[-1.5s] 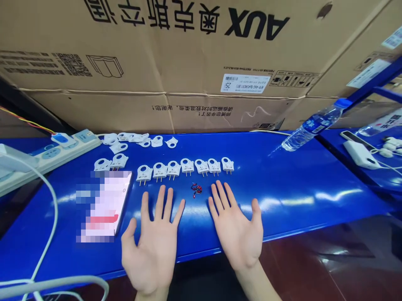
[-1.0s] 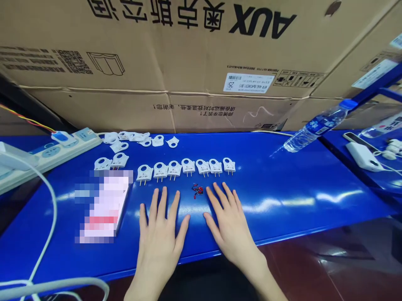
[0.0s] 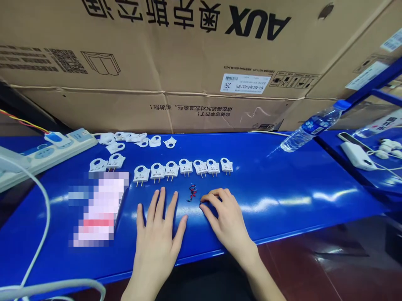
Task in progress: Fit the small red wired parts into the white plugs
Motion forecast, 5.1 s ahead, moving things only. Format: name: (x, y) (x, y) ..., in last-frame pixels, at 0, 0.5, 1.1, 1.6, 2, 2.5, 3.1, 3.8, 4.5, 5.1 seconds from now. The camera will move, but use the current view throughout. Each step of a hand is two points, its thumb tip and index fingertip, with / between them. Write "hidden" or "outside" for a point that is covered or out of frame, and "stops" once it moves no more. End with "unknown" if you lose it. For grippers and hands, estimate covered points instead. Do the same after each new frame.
white plug with ring top: (227, 166) (227, 166) (227, 166) (228, 175) (194, 205) (187, 209) (182, 197) (194, 206) stops
small red wired part: (200, 203) (207, 197) (200, 195) hidden hidden hidden (198, 199) (194, 206) stops
left hand: (183, 215)/(178, 191) (184, 216)/(177, 192) (183, 216)/(177, 193) (184, 216)/(177, 193) (183, 222)/(177, 200) (184, 223)/(185, 216) (181, 208)/(176, 203) (194, 218)/(194, 216) (195, 221)/(200, 214) (193, 218)/(192, 215)
right hand: (203, 204)/(201, 203) (212, 195)/(211, 192) (205, 190)/(202, 195) (231, 184)/(228, 177) (200, 215)/(196, 212) (207, 201)/(199, 195) (202, 200)/(200, 203) (200, 208)/(194, 207) (200, 207)/(196, 204) (201, 208)/(196, 199)

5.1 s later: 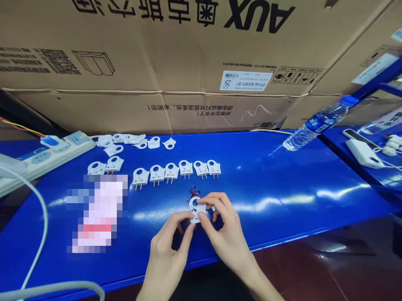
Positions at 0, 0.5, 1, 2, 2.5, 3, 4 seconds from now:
white plug with ring top: (197, 210) (202, 208) (227, 169) stops
white plug with ring top: (214, 167) (214, 167) (214, 167) (196, 199) (189, 204) (183, 200) (194, 202)
small red wired part: (197, 208) (199, 209) (225, 170) stops
left hand: (194, 223)/(193, 219) (194, 223)/(190, 218) (194, 223)/(193, 216) (185, 216)/(179, 199) (186, 212)/(180, 202) (181, 209)/(177, 197) (192, 213)/(188, 199)
right hand: (202, 212)/(196, 203) (207, 216)/(205, 196) (231, 175)/(229, 161) (197, 222)/(190, 181) (204, 194)/(197, 184) (199, 196)/(199, 194) (205, 194)/(202, 195)

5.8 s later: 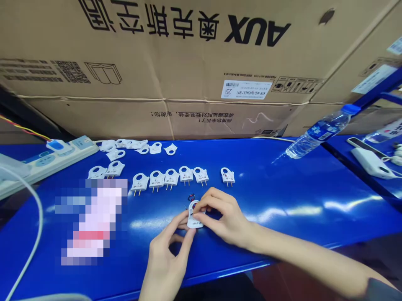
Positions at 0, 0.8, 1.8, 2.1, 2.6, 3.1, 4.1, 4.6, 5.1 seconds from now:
white plug with ring top: (195, 215) (187, 209) (217, 171) (215, 174) stops
white plug with ring top: (200, 175) (200, 175) (200, 175) (200, 175) (200, 175) (200, 176) (164, 209) (179, 206) (173, 217)
small red wired part: (193, 214) (185, 211) (215, 172) (214, 175) hidden hidden (215, 174) stops
left hand: (195, 226)/(191, 210) (188, 221)/(180, 205) (194, 225)/(193, 212) (195, 225)/(195, 213) (195, 226)/(196, 213) (195, 225)/(194, 213) (160, 216)/(166, 208) (179, 208)/(184, 204) (177, 209)/(182, 198)
right hand: (195, 215)/(195, 215) (194, 228)/(192, 202) (223, 178)/(220, 164) (220, 181)/(215, 167) (208, 191)/(203, 164) (203, 189)/(199, 163) (199, 208)/(192, 192) (198, 206)/(195, 200) (201, 201)/(196, 197)

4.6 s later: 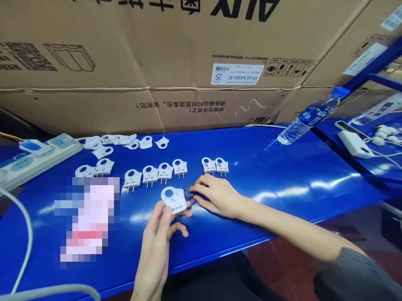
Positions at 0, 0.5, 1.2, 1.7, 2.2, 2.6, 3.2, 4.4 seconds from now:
white plug with ring top: (174, 199) (169, 211) (180, 204) (187, 201) (189, 201) stops
left hand: (173, 202)/(179, 197) (171, 203)/(177, 192) (182, 208)/(173, 201) (188, 210)/(179, 199) (191, 210)/(182, 200) stops
right hand: (194, 198)/(190, 192) (196, 192)/(191, 189) (197, 194)/(195, 193) (201, 188)/(196, 188) (198, 193)/(192, 191) (201, 192)/(199, 191) (197, 194)/(195, 193) (199, 198)/(195, 200)

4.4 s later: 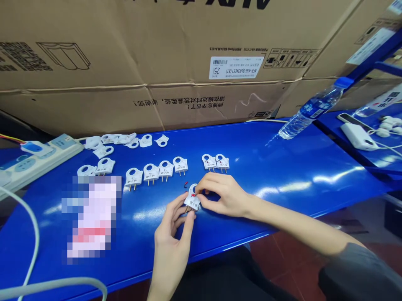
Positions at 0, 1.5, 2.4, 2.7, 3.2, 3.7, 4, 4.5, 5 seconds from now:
right hand: (199, 194)/(196, 196) (201, 196)/(200, 186) (203, 195)/(199, 193) (204, 196)/(203, 194) (199, 198)/(201, 195) (197, 199)/(196, 198) (196, 199)/(197, 197) (197, 196)/(195, 197) (195, 210)/(187, 187)

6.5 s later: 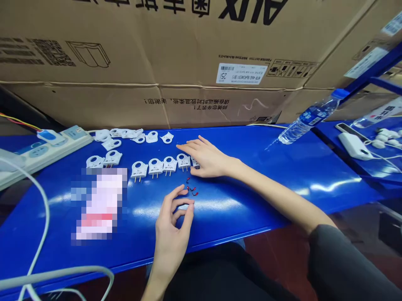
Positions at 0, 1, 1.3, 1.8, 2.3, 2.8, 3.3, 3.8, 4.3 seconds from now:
white plug with ring top: (183, 161) (177, 191) (177, 188) (181, 188) (185, 190) (186, 190) (189, 193) stops
small red wired part: hidden hidden hidden (193, 180) (194, 183) (198, 178) (194, 185) (192, 187) (191, 191)
left hand: (193, 203)/(184, 186) (180, 196)/(177, 185) (183, 193)/(180, 183) (184, 193)/(182, 185) (188, 197)/(184, 186) (189, 196)/(178, 183) (191, 198)/(180, 189) (193, 200)/(181, 193) (191, 200)/(180, 200)
right hand: (193, 167)/(178, 147) (191, 198)/(181, 174) (197, 188)/(189, 183) (198, 182)/(195, 182) (196, 184)/(186, 174) (200, 177)/(191, 173) (194, 188)/(192, 185) (195, 188)/(191, 187) (193, 191)/(192, 192)

